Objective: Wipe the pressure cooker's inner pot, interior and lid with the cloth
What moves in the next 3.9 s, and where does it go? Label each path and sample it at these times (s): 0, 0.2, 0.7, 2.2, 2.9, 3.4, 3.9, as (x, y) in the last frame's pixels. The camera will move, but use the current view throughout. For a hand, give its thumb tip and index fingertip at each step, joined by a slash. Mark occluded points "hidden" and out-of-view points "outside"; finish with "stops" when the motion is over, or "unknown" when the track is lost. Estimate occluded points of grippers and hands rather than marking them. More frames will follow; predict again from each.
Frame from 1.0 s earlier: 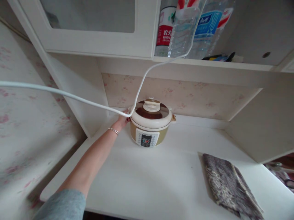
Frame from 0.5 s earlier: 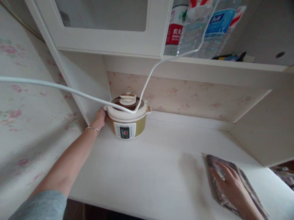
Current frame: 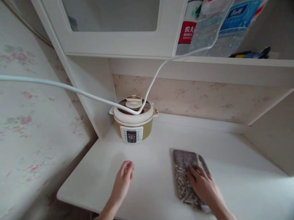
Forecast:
gray patterned cloth: (155, 177) (140, 173) (101, 168) stops
left hand: (132, 163)/(133, 168) (145, 174)/(146, 170) (124, 173)/(126, 166) (168, 164)/(165, 172) stops

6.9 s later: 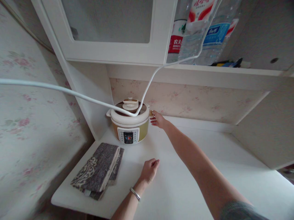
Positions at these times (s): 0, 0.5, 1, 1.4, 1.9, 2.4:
gold and white pressure cooker body: (130, 131) (132, 133) (158, 140) (178, 143) (179, 142) (176, 142)
round brown and white cooker lid: (130, 111) (133, 112) (157, 118) (178, 120) stops
left hand: (160, 160)/(156, 169) (159, 160)/(156, 169) (158, 159)/(155, 167) (161, 159)/(159, 163) (154, 117)/(153, 115) (156, 115)/(155, 114)
right hand: (153, 111)/(151, 115) (151, 115)/(152, 119) (178, 120)/(178, 123) (201, 123)/(200, 126) (205, 114)/(204, 111) (173, 108)/(174, 107)

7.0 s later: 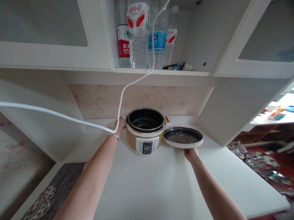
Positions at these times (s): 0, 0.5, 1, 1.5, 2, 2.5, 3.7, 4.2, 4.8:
round brown and white cooker lid: (183, 137) (189, 141) (175, 140) stops
black and gold inner pot: (146, 120) (146, 120) (146, 120) (146, 120) (146, 120) (146, 120) (140, 118) (132, 104) (73, 143)
gray patterned cloth: (53, 193) (53, 193) (53, 193) (60, 203) (79, 199) (135, 194) (170, 183) stops
right hand: (187, 142)/(189, 140) (199, 155)/(201, 153) (203, 154)/(200, 156) (201, 151)/(198, 152) (191, 147)/(189, 147) (187, 156)/(186, 154) (152, 119)/(155, 120) (148, 101)/(153, 104) (104, 132)/(111, 137)

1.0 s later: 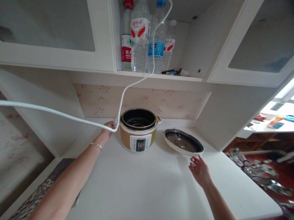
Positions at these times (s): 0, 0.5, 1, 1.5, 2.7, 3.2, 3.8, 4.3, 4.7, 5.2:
black and gold inner pot: (139, 119) (139, 119) (139, 119) (139, 119) (139, 118) (131, 104) (76, 135) (87, 154) (87, 154) (91, 151)
gray patterned cloth: (44, 191) (57, 194) (75, 193) (129, 191) (165, 184) (165, 184) (165, 184) (165, 184) (165, 184) (169, 178)
left hand: (113, 125)/(114, 125) (70, 169)/(71, 166) (78, 179)/(80, 171) (120, 176)/(123, 171) unknown
right hand: (197, 156)/(194, 157) (195, 153)/(193, 154) (186, 148)/(184, 149) (182, 157)/(181, 155) (150, 120)/(152, 121) (146, 102)/(151, 105) (104, 128)/(110, 133) (111, 144)/(112, 149) (110, 147)/(111, 150) (146, 185)/(153, 172)

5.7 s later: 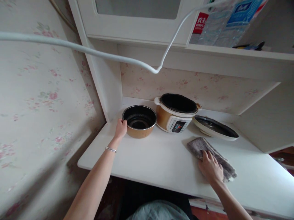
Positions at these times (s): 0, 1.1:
gray patterned cloth: (210, 158) (148, 96)
right hand: (203, 159)/(203, 151) (151, 108)/(147, 99)

